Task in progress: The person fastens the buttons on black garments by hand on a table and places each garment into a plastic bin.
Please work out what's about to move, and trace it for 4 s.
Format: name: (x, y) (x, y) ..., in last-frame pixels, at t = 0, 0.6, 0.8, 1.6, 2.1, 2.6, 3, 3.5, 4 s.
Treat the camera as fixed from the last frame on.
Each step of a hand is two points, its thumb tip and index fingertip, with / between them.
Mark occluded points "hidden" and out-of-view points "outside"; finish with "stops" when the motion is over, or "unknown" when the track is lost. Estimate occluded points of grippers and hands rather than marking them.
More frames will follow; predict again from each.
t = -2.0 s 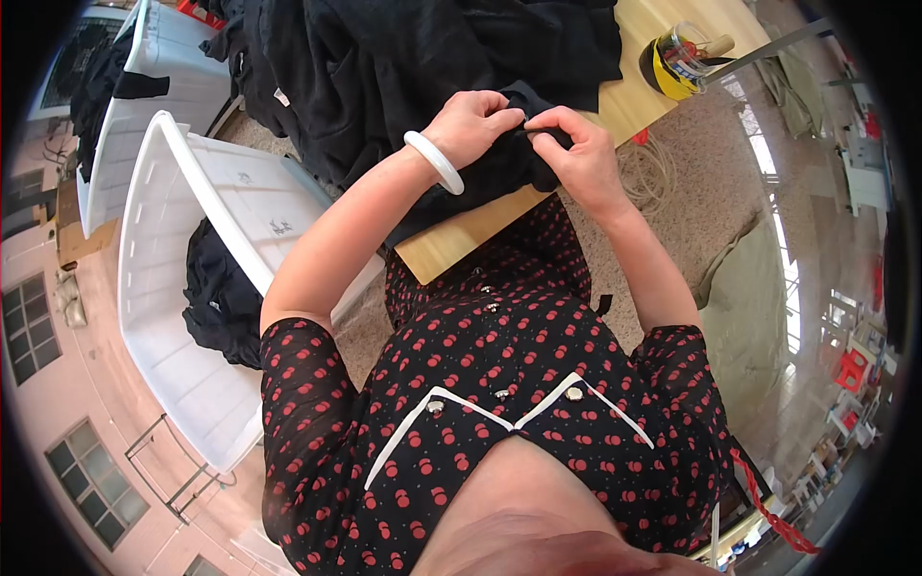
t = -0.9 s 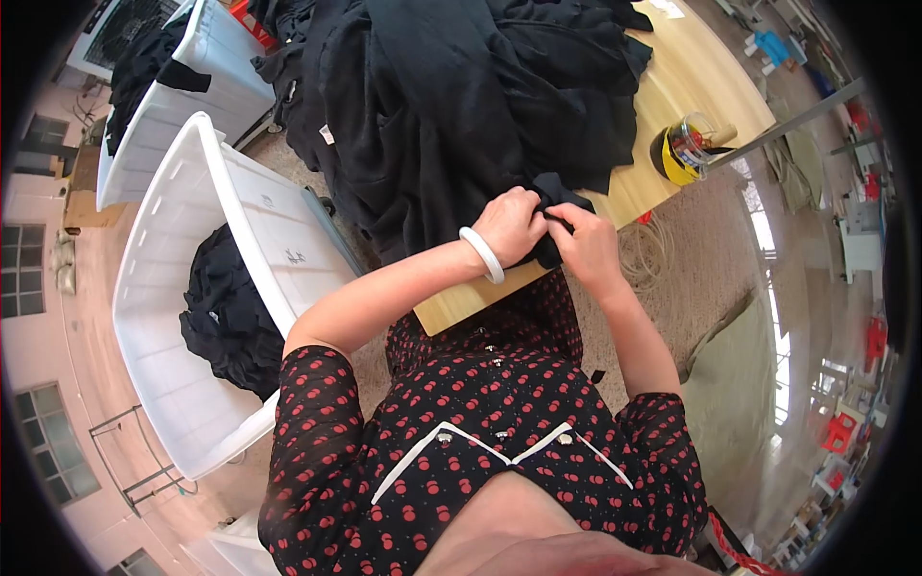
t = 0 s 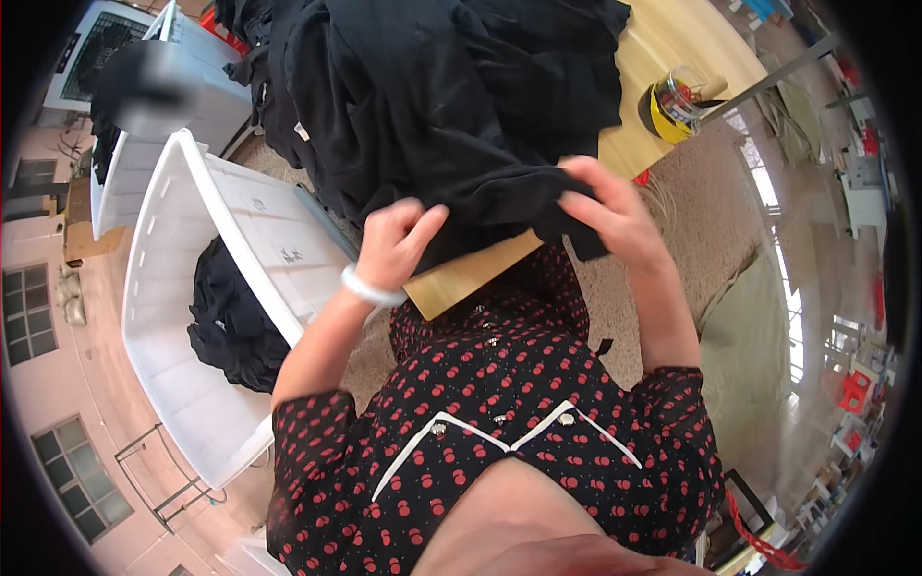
black buttoned garment: (468, 173) (175, 169) (94, 318) hidden hidden hidden hidden hidden hidden
black buttoned garment: hidden (454, 105) (454, 105) (454, 105) (523, 158) (488, 160) (438, 186) (455, 216) (464, 203)
left hand: (447, 216)/(428, 245) (51, 250)/(64, 218) (40, 360)/(59, 359) (400, 91)/(409, 34) (410, 114)/(387, 42) (278, 59)/(246, 37) (389, 178)/(378, 144) (507, 134)/(500, 126) (521, 139)/(514, 126)
right hand: (559, 206)/(548, 190) (452, 200)/(439, 187) (505, 55)/(510, 26) (506, 179)/(512, 133) (598, 164)/(597, 113) (737, 336)/(714, 315) (661, 94)/(646, 86) (506, 172)/(515, 155) (518, 169)/(517, 162)

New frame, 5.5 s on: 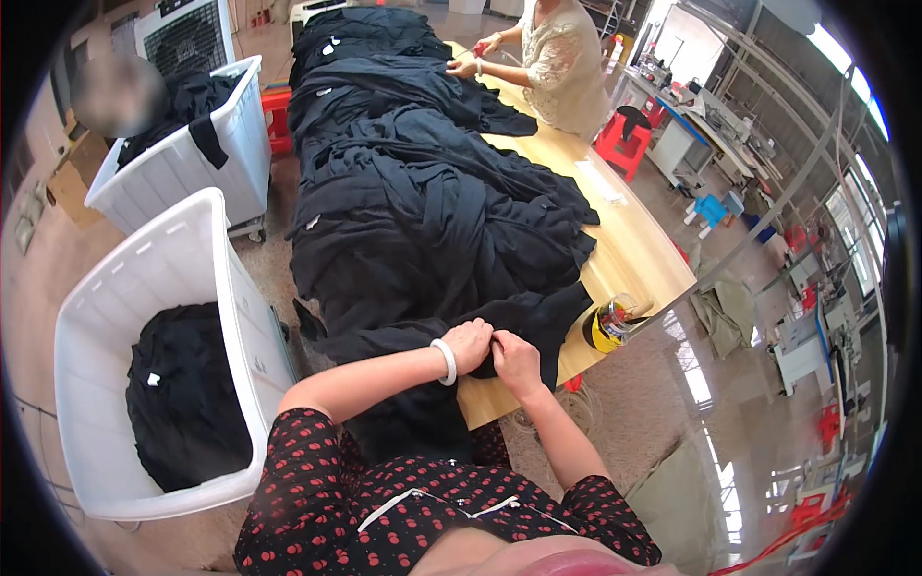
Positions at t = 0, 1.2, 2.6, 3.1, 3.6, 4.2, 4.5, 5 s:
left hand: (485, 342)/(483, 337) (452, 335)/(456, 333) (404, 342)/(393, 341) (447, 335)/(440, 315) (449, 331)/(444, 322) (435, 339)/(433, 346) (435, 339)/(431, 344) (443, 338)/(434, 339)
right hand: (496, 341)/(495, 339) (485, 372)/(488, 367) (477, 331)/(476, 325) (463, 353)/(468, 339) (511, 345)/(510, 336) (449, 352)/(453, 345) (441, 363)/(445, 354) (452, 354)/(451, 347)

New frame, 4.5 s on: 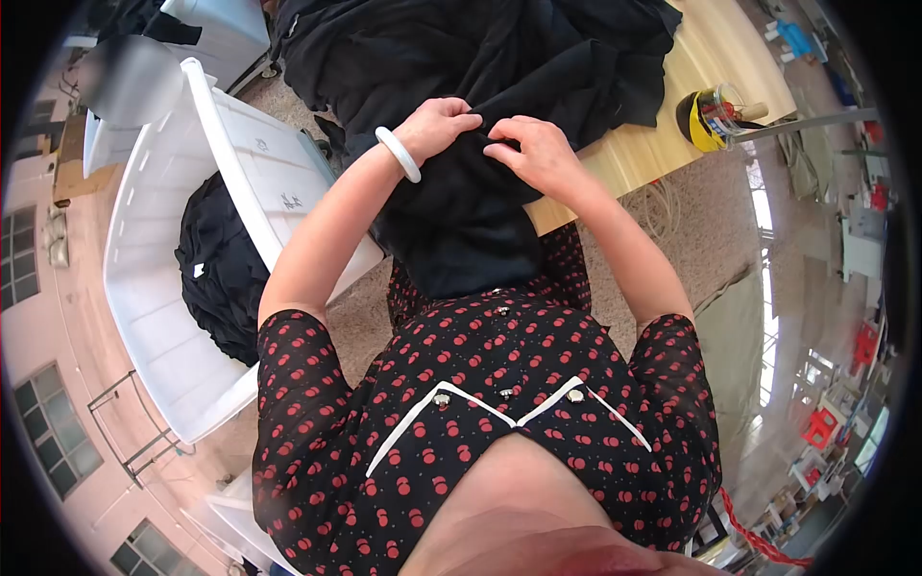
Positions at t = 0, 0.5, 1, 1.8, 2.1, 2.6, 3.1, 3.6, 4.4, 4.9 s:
black buttoned garment: (468, 184) (469, 185) (472, 188) (475, 199) (470, 190) (472, 182) (486, 174) (499, 165) (503, 178) (489, 196)
left hand: (480, 119)/(476, 127) (490, 117)/(479, 120) (487, 121)/(478, 125) (484, 128)/(482, 124) (485, 134)/(488, 125) (528, 117)/(504, 80) (535, 108)/(525, 98) (544, 90)/(530, 88) (549, 110)/(540, 112) (543, 127)/(536, 121)
right hand: (490, 151)/(496, 139) (505, 138)/(502, 129) (504, 132)/(502, 119) (511, 128)/(506, 120) (510, 134)/(508, 126) (540, 148)/(544, 141) (548, 115)/(544, 113) (555, 116)/(551, 110) (563, 122)/(562, 117) (557, 122)/(565, 128)

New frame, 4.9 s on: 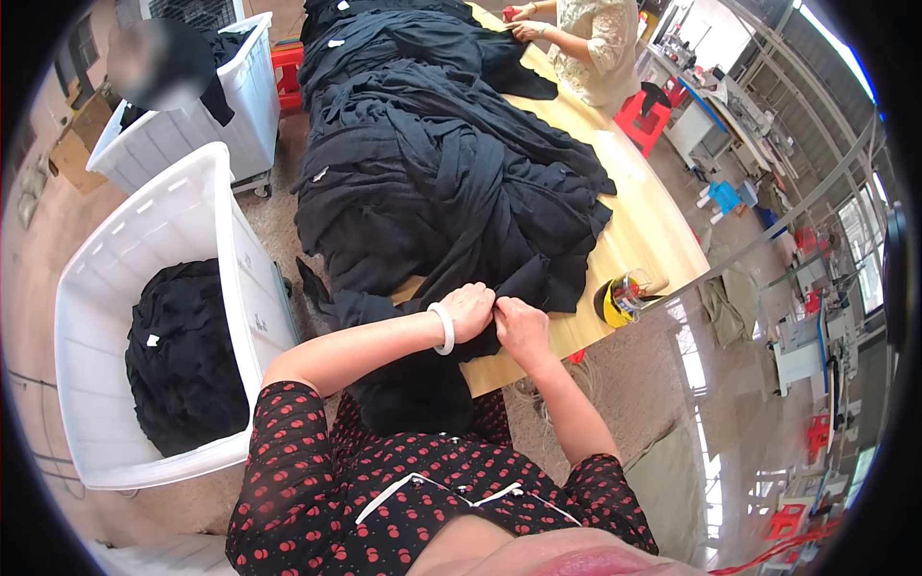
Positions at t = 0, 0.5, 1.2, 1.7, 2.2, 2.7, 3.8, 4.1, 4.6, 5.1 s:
black buttoned garment: (432, 363) (440, 355) (540, 380) (580, 422) (134, 232) (193, 346) hidden hidden hidden hidden
black buttoned garment: hidden hidden hidden hidden hidden (459, 192) (478, 269) (479, 268) (494, 253) (443, 289)
left hand: (486, 310)/(482, 305) (488, 300)/(488, 298) (493, 384)/(508, 285) (547, 360)/(561, 339) unknown
right hand: (497, 307)/(503, 312) (503, 306)/(506, 306) (623, 393)/(612, 382) (700, 448)/(669, 468) (513, 204)/(515, 199) (459, 142)/(465, 138) (555, 292)/(554, 267) (581, 240)/(584, 231) (634, 209)/(630, 196) (544, 286)/(558, 261)

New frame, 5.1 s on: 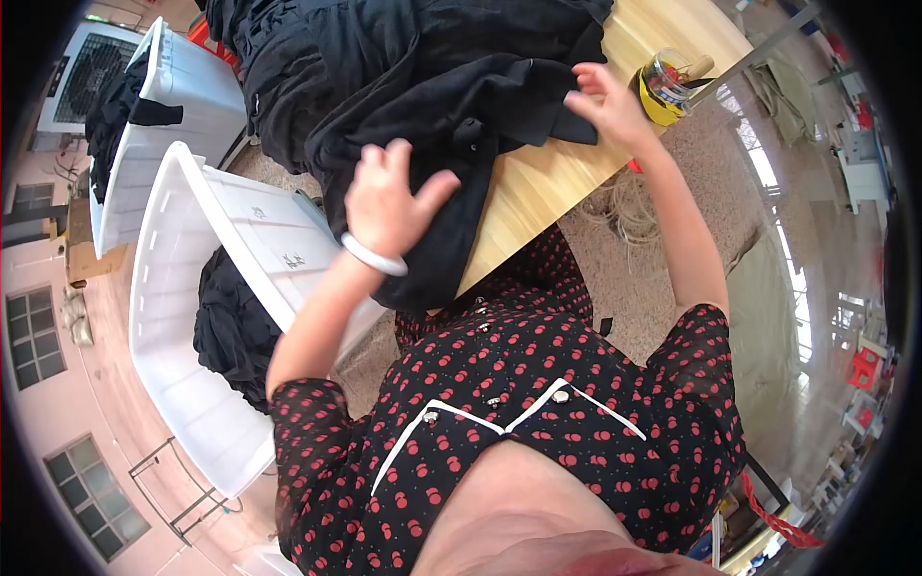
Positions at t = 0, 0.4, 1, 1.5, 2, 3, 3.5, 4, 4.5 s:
black buttoned garment: (439, 151) (435, 156) (459, 87) (476, 171) (461, 178) (467, 192) (465, 197) (464, 202) (461, 210)
left hand: (447, 178)/(407, 148) (411, 233)/(358, 202) (267, 19)/outside (364, 175)/(368, 161) (348, 198)/(356, 183) (463, 93)/(457, 106) (462, 137)/(454, 139) (469, 133)/(459, 132) (470, 123)/(467, 127)
right hand: (568, 102)/(576, 68) (571, 121)/(560, 101) (726, 19)/(710, 19) (617, 96)/(618, 89) (570, 94)/(568, 87) (475, 149)/(481, 138) (477, 158)/(479, 149) (488, 143)/(485, 138) (481, 132)/(476, 124)

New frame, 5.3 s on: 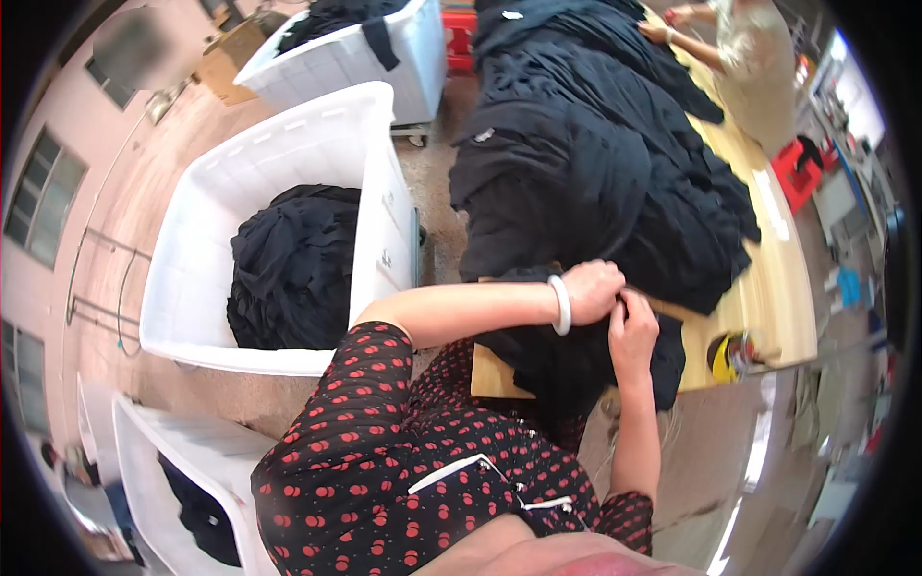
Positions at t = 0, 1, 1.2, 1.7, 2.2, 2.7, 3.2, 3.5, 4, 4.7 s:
black buttoned garment: (569, 353) (571, 345) (569, 348) (565, 350) (564, 354) (570, 350) (563, 335) stops
left hand: (611, 295)/(610, 292) (629, 309)/(618, 291) (615, 313)/(611, 298) (618, 297)/(614, 298) (620, 312)/(612, 306) (615, 298)/(619, 295) (578, 286)/(583, 281) (628, 310)/(612, 292) (624, 293)/(620, 285) (631, 300)/(621, 301)
right hand: (622, 302)/(622, 292) (619, 338)/(622, 333) (623, 332)/(625, 329) (625, 310)/(624, 305) (626, 310)/(625, 301) (631, 310)/(632, 302) (613, 322)/(619, 315) (613, 329)/(615, 324) (628, 311)/(627, 306) (635, 307)/(639, 304)

